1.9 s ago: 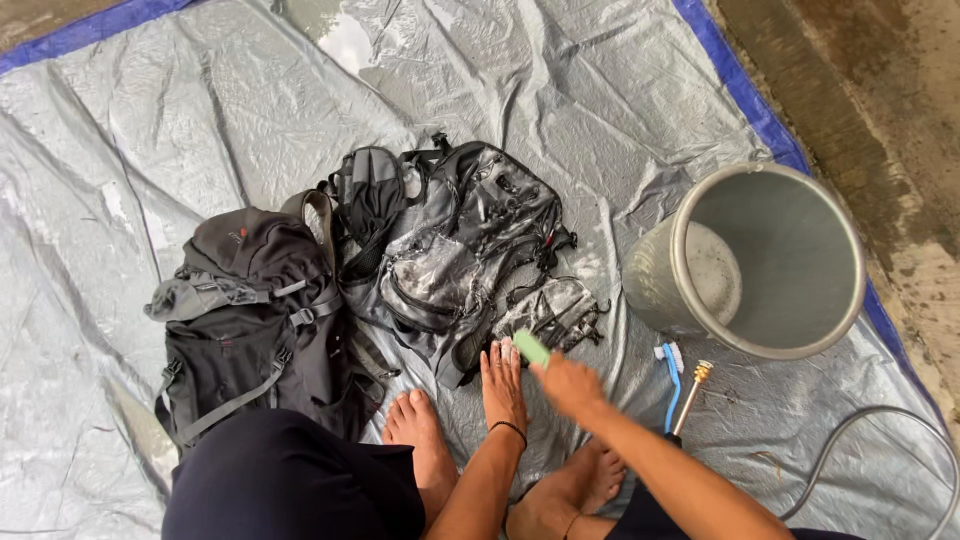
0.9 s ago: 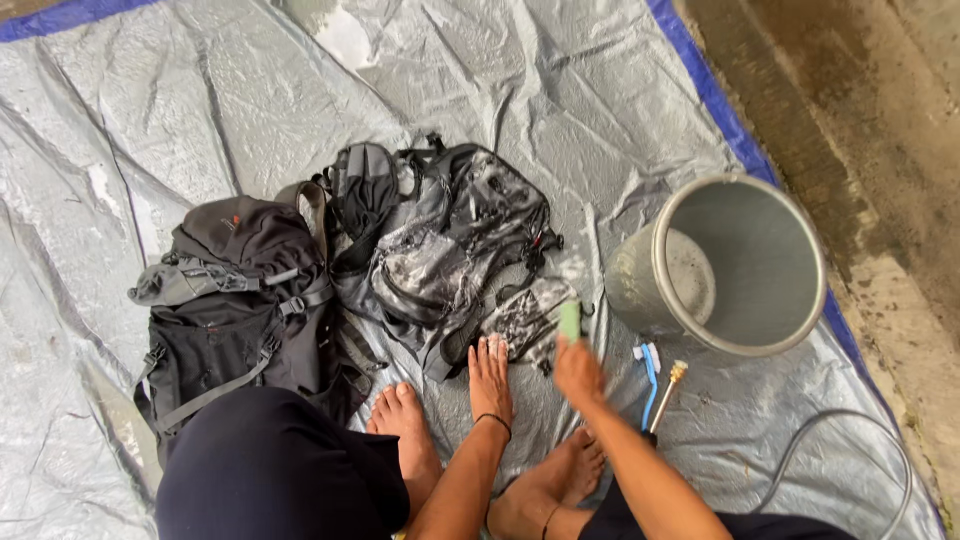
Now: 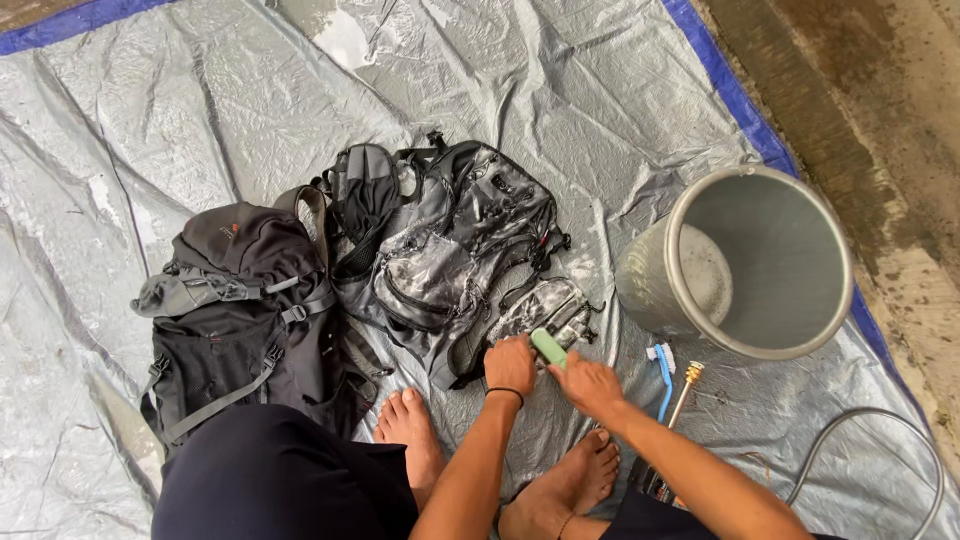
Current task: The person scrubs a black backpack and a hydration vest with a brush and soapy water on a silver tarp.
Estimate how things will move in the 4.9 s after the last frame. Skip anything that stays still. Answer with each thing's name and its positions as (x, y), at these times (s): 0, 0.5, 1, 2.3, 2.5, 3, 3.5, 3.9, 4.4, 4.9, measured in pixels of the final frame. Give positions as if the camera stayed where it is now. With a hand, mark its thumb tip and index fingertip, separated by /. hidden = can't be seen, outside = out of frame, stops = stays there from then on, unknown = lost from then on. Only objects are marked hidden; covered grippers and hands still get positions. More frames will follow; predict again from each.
green scrub brush: (549, 348) (597, 301) (555, 317) (529, 306) (545, 283) (548, 307) (611, 228) (712, 227) hidden hidden
soapy black backpack: (458, 246) (456, 241) (454, 233) (451, 246) (454, 247) (454, 253) (456, 261) (463, 256) (482, 273) (513, 295)
left hand: (536, 353)/(522, 350) (517, 332)/(515, 344) (523, 337)/(522, 343) (551, 402)/(542, 355) (555, 408)/(544, 345) (547, 409)/(549, 358) (507, 342)/(484, 326) (442, 305)/(460, 287) (467, 323)/(486, 315) (487, 270)/(464, 270)
right hand: (547, 368)/(572, 374) (588, 323)/(612, 337) (553, 344)/(572, 355) (523, 329)/(540, 341) (533, 301)/(557, 317) (529, 323)/(553, 341) (614, 260)/(627, 281) (700, 237)/(692, 250) (671, 298)/(672, 310) (669, 301)/(671, 315)

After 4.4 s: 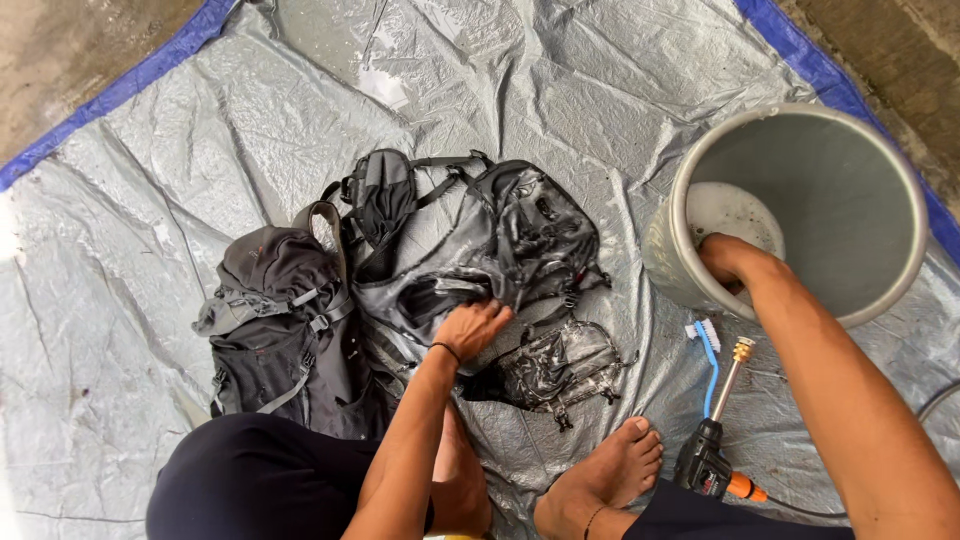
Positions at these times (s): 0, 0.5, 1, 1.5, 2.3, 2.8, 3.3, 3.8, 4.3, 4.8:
green scrub brush: hidden hidden hidden hidden hidden (776, 220) (536, 342) (568, 311) (526, 341) (517, 344)
soapy black backpack: (498, 267) (525, 288) (522, 288) (534, 273) (512, 247) (504, 248) stops
left hand: (488, 319)/(508, 309) (494, 265)/(473, 268) (479, 281)/(448, 280) (490, 253)/(495, 250) (552, 363)/(562, 331) (549, 370)/(536, 307) (535, 397)/(528, 349) (534, 397)/(520, 351) (537, 397)/(514, 353) (536, 399)/(513, 354)
right hand: (704, 271)/(706, 284) (700, 274)/(705, 290) (680, 276)/(699, 283) (687, 273)/(700, 285) (709, 284)/(712, 269) (790, 245)/(785, 256) (540, 360)/(565, 348) (562, 328)/(588, 337) (542, 344)/(556, 353) (529, 347)/(551, 360)

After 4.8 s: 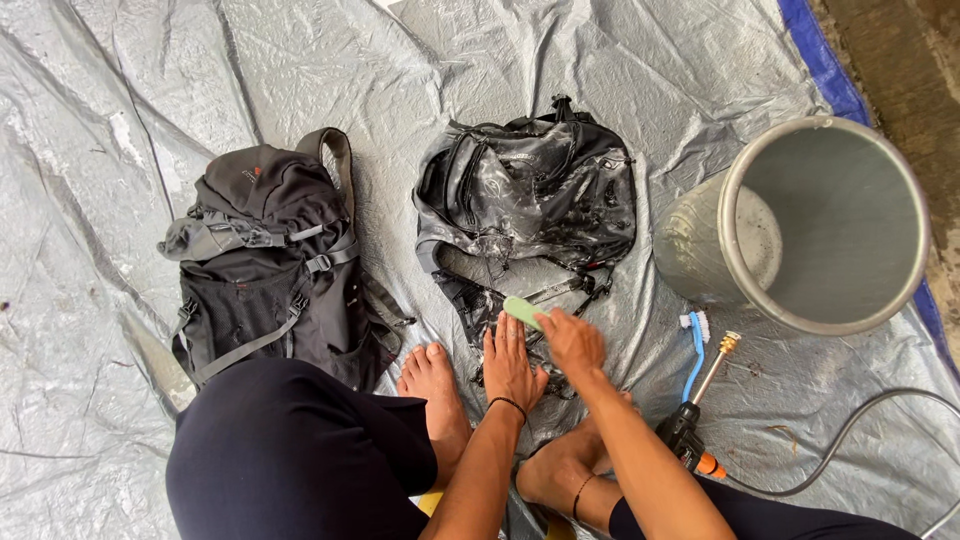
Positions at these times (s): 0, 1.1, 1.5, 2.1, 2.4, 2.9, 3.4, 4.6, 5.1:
green scrub brush: (523, 312) (592, 272) (548, 320) (572, 290) (583, 298) (587, 298) (562, 330) (594, 289) (556, 309)
left hand: (539, 367)/(519, 321) (536, 363)/(537, 311) (532, 353)/(519, 325) (534, 353)/(528, 312) (555, 374)/(562, 346) (528, 347)/(526, 295) (544, 353)/(561, 318) (537, 347)/(516, 304) (537, 345)/(516, 299)
right hand: (538, 316)/(554, 332) (598, 279)/(612, 303) (559, 324)/(583, 333) (581, 302)/(602, 318) (593, 306)/(603, 329) (582, 316)/(603, 329) (556, 339)/(579, 344) (594, 302)/(624, 318) (558, 327)/(588, 330)

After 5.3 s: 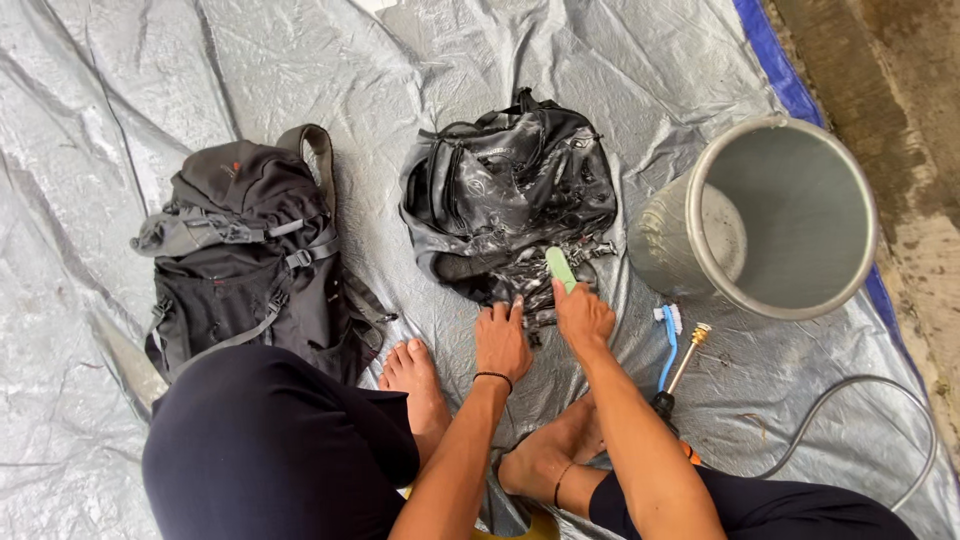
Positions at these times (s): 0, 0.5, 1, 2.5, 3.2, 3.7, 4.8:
green scrub brush: (559, 268) (535, 271) (535, 297) (588, 291) (517, 295) (569, 306) (590, 282)
soapy black backpack: (510, 201) (509, 201) (509, 204) (511, 201) (531, 198) stops
left hand: (520, 336)/(519, 301) (477, 310)/(471, 278) (487, 301)/(475, 285) (493, 331)/(502, 300) (504, 347)/(508, 307) (517, 313)/(505, 300) (537, 323)/(554, 295)
right hand: (552, 283)/(574, 304) (528, 291)/(536, 312) (524, 316)/(539, 339) (581, 303)/(594, 328) (511, 309)/(517, 330) (565, 320)/(571, 349) (584, 296)/(599, 309)

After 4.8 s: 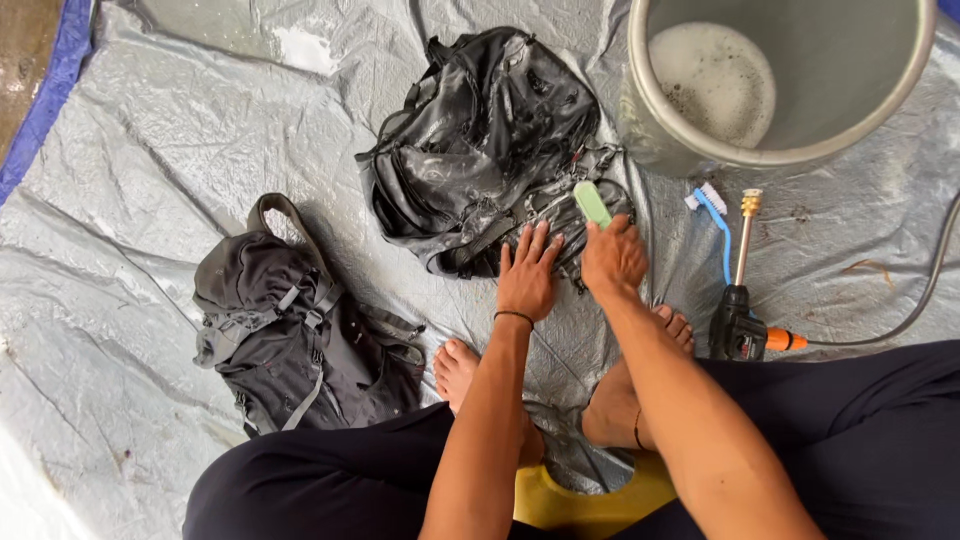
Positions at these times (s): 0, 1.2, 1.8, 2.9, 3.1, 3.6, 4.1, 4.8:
green scrub brush: (593, 204) (644, 217) (633, 152) (708, 55) (591, 213) (538, 257) (541, 275) (554, 222)
left hand: (555, 272)/(560, 237) (552, 258)/(534, 254) (529, 229)/(527, 239) (525, 227)/(524, 224) (523, 225)/(525, 213) (533, 229)/(526, 231) (534, 233)/(528, 245) (537, 227)/(541, 242)
right hand: (592, 223)/(617, 226) (633, 231)/(647, 254) (631, 168)/(632, 178) (722, 73)/(705, 33) (611, 219)/(591, 202) (522, 295)/(542, 264) (520, 331)/(547, 282) (546, 248)/(557, 230)

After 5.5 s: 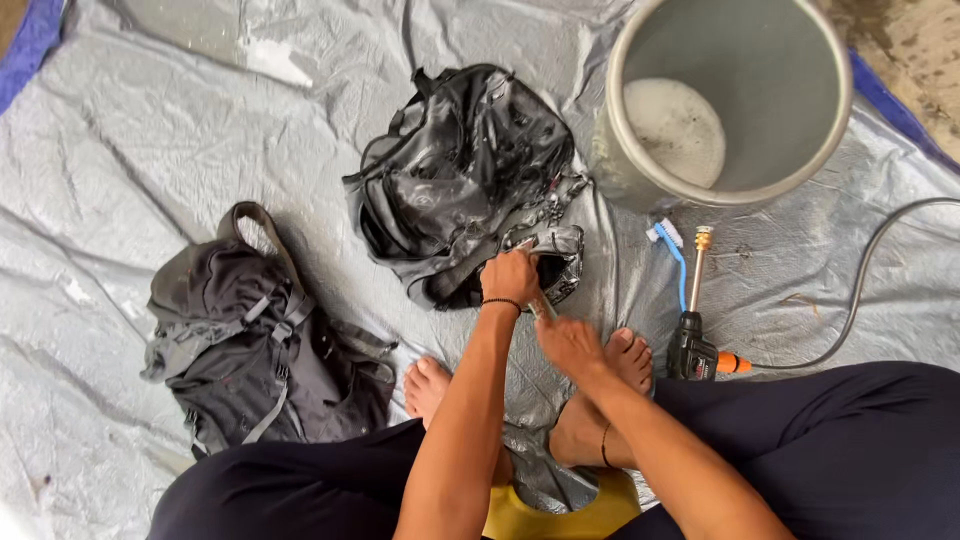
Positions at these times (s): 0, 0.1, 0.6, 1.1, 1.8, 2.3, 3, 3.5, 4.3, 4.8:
green scrub brush: (538, 305) (558, 275) (566, 256) (561, 244) (530, 283) (521, 302) (569, 269) (569, 269) (570, 257) (558, 269)
left hand: (532, 254)/(521, 272) (538, 254)/(527, 262) (521, 262)/(504, 249) (518, 246)/(501, 233) (497, 253)/(494, 246) (501, 265)/(496, 248) (515, 255)/(513, 258) (519, 260)/(508, 246) (524, 263)/(514, 253) (527, 266)/(526, 253)
right hand: (540, 333)/(548, 332) (549, 293)/(568, 304) (557, 267)/(584, 271) (548, 254)/(573, 265) (527, 293)/(551, 301) (517, 312)/(543, 317) (560, 279)/(584, 293) (558, 282)/(581, 301) (556, 259)/(579, 274) (542, 273)/(559, 289)

